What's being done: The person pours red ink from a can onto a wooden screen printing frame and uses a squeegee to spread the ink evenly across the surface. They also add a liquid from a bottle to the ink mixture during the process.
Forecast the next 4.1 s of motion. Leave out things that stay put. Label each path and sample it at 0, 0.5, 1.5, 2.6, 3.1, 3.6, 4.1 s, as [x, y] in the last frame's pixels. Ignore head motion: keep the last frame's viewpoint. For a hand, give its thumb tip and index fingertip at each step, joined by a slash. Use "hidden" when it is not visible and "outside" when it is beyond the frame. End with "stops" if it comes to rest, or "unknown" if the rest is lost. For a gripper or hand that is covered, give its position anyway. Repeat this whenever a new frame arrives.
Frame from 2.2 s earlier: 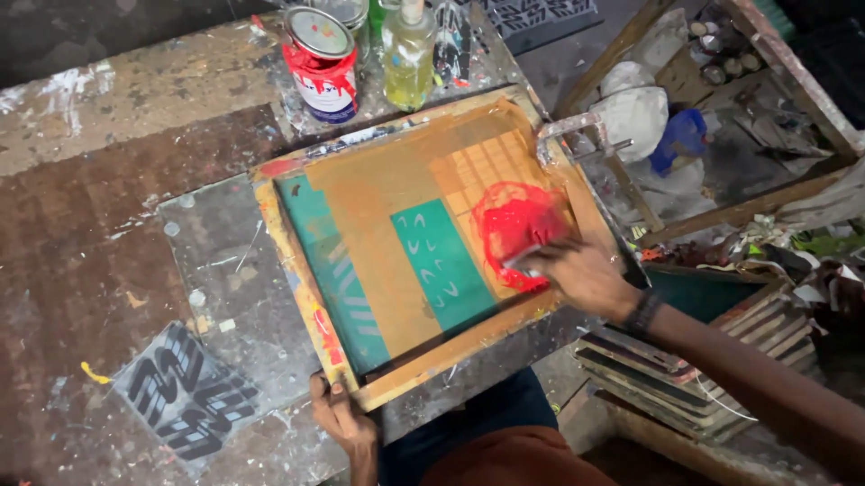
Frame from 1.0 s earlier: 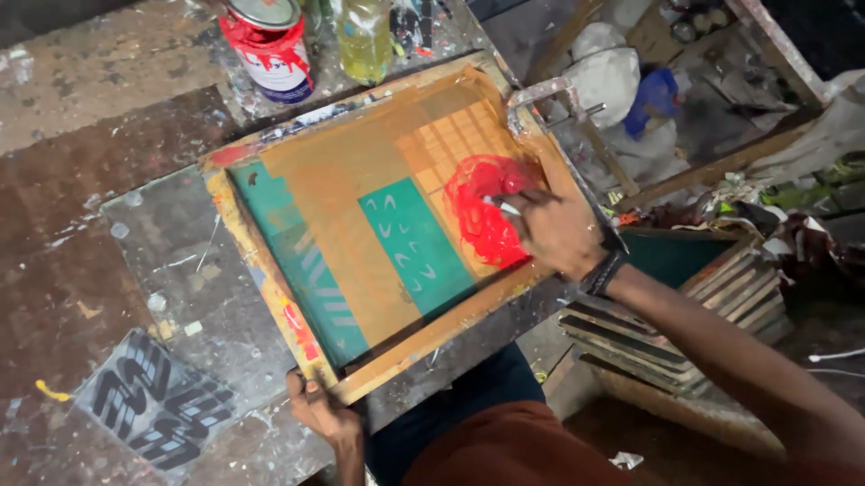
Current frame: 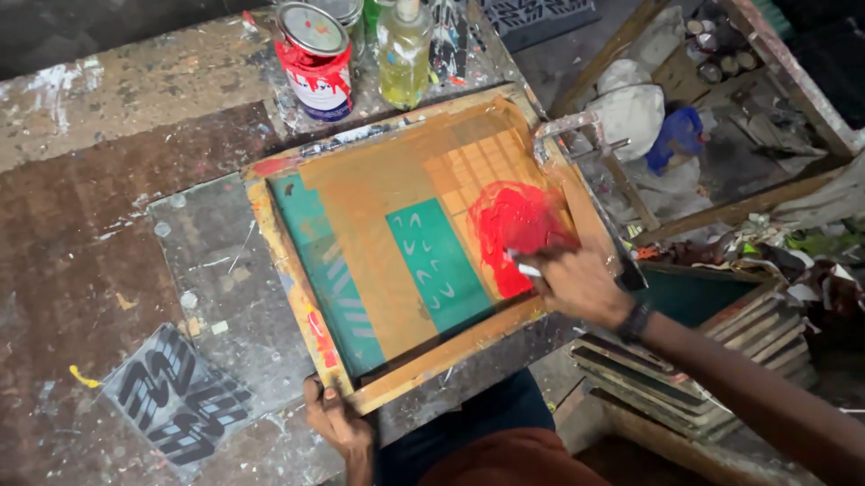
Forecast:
small squeegee: [524, 265] [500, 235] [551, 246] [544, 212] [542, 290] [534, 205] [534, 276]
right hand: [540, 280]/[520, 255] [530, 253]/[496, 236] [554, 266]/[554, 248] [556, 229]/[547, 205] [570, 315]/[542, 283] [546, 222]/[541, 208] [559, 288]/[537, 263]

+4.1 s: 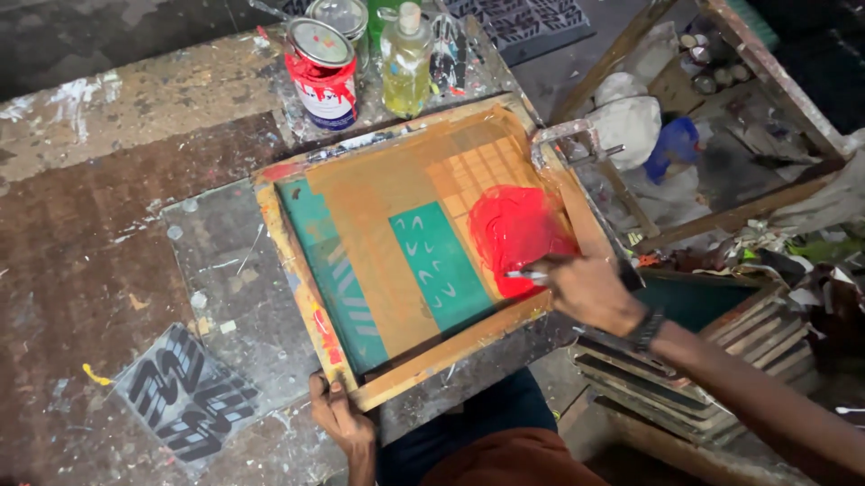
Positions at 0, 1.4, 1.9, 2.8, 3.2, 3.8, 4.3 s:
small squeegee: [530, 274] [557, 243] [534, 266] [552, 238] [565, 219] [560, 211] [522, 221]
clear bottle of yellowish liquid: [407, 66] [407, 66] [407, 66] [407, 66] [407, 66] [387, 59] [444, 123]
wooden screen printing frame: [431, 247] [431, 244] [430, 245] [441, 251] [433, 226] stops
left hand: [332, 382]/[343, 377] [334, 379]/[344, 376] [332, 382]/[342, 380] [310, 325]/[303, 301] [402, 151]/[368, 124] [414, 78]/[358, 39] [457, 157]/[431, 78]
right hand: [555, 285]/[532, 261] [563, 263]/[545, 243] [555, 270]/[526, 251] [569, 252]/[564, 230] [572, 221]/[567, 214] [566, 218]/[559, 204] [546, 240]/[526, 218]

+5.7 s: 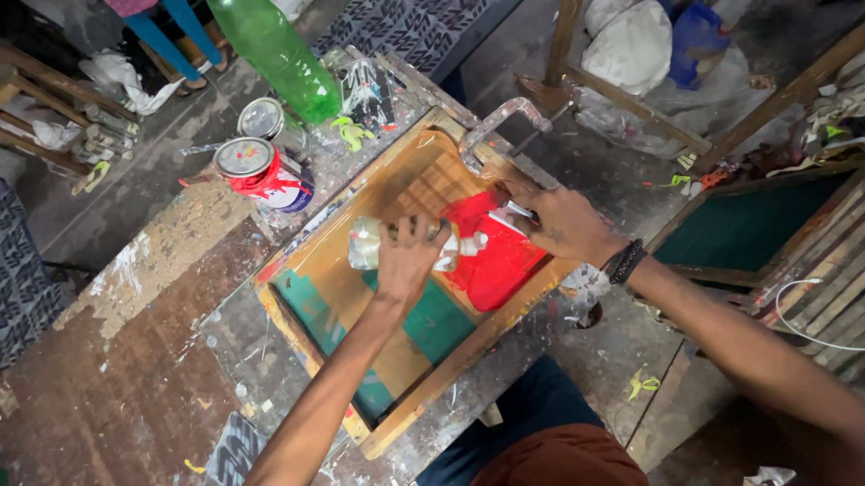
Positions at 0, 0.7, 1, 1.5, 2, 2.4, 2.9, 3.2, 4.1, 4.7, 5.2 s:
small squeegee: [514, 217] [519, 219] [520, 218] [527, 218] [518, 224] [468, 220] [513, 237] [523, 222] [518, 250] [510, 272] [519, 263]
clear bottle of yellowish liquid: [408, 246] [405, 241] [404, 239] [397, 255] [338, 173] [325, 131] [326, 155] [334, 157] stops
wooden screen printing frame: [419, 281] [419, 281] [419, 281] [419, 281] [419, 281] [419, 281] [419, 281] [419, 281] [439, 288] [425, 296] [432, 294]
left hand: [443, 252]/[443, 223] [446, 249]/[441, 224] [443, 247]/[439, 222] [416, 273]/[425, 223] [369, 193]/[316, 161] [357, 142]/[300, 127] [349, 173]/[312, 167] [366, 335]/[326, 318] [372, 441]/[389, 445] [361, 457]/[378, 449] [365, 455]/[379, 449]
right hand: [516, 221]/[515, 206] [518, 221]/[517, 205] [520, 220]/[520, 207] [532, 223]/[527, 206] [532, 232]/[520, 214] [489, 226]/[463, 216] [538, 256]/[507, 235] [533, 239]/[531, 225] [528, 258]/[538, 245] [541, 293]/[506, 278] [525, 272]/[519, 253]

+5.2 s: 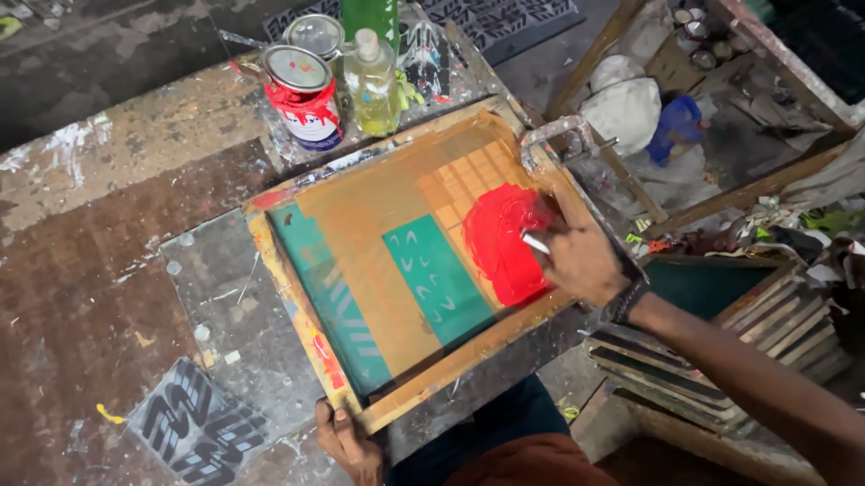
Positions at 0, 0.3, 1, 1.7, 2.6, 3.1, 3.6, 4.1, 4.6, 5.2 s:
small squeegee: [537, 243] [548, 198] [534, 200] [540, 228] [512, 193] [545, 233] [532, 180] [498, 177] [534, 219] [540, 219]
right hand: [542, 252]/[539, 234] [545, 210]/[562, 209] [533, 208]/[532, 201] [556, 240]/[529, 218] [528, 208]/[505, 186] [563, 248]/[536, 225] [530, 194]/[551, 182] [499, 188]/[504, 175] [545, 229]/[531, 211] [551, 237]/[563, 228]

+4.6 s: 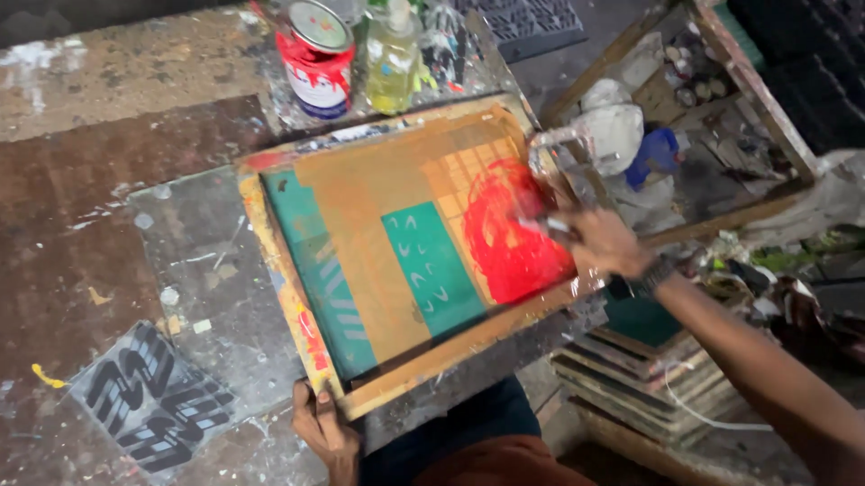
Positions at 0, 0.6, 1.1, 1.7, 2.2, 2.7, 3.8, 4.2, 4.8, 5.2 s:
small squeegee: [543, 224] [546, 225] [538, 216] [556, 281] [547, 208] [540, 264] [505, 190] [537, 231] [546, 243] [538, 271]
left hand: [320, 389]/[329, 386] [322, 384]/[331, 385] [326, 380]/[335, 374] [328, 387]/[337, 384] [323, 388]/[330, 393] [323, 392]/[329, 391] [327, 405]/[330, 393] stops
right hand: [553, 235]/[541, 216] [555, 244]/[567, 237] [541, 216]/[550, 218] [585, 300]/[551, 273] [558, 227]/[546, 208] [560, 283]/[539, 256] [520, 204]/[508, 186] [556, 248]/[516, 233] [564, 264]/[534, 246] [567, 290]/[532, 282]

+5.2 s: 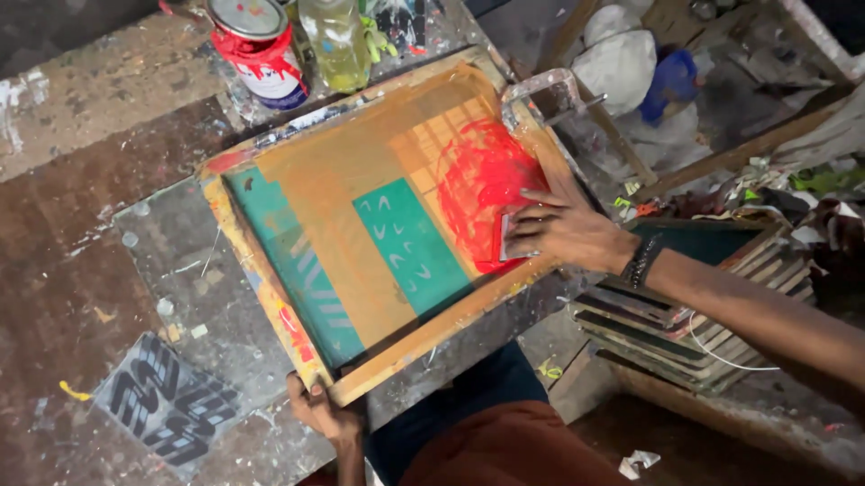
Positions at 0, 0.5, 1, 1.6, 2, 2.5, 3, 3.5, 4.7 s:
small squeegee: [514, 236] [493, 253] [520, 226] [530, 177] [539, 181] [515, 212] [535, 243] [525, 171] [500, 198]
right hand: [546, 252]/[508, 249] [529, 271]/[491, 266] [551, 240]/[513, 216] [528, 194]/[538, 190] [531, 190]/[544, 189] [517, 224]/[535, 219] [563, 246]/[534, 230] [535, 181]/[530, 166] [526, 223]/[504, 194]

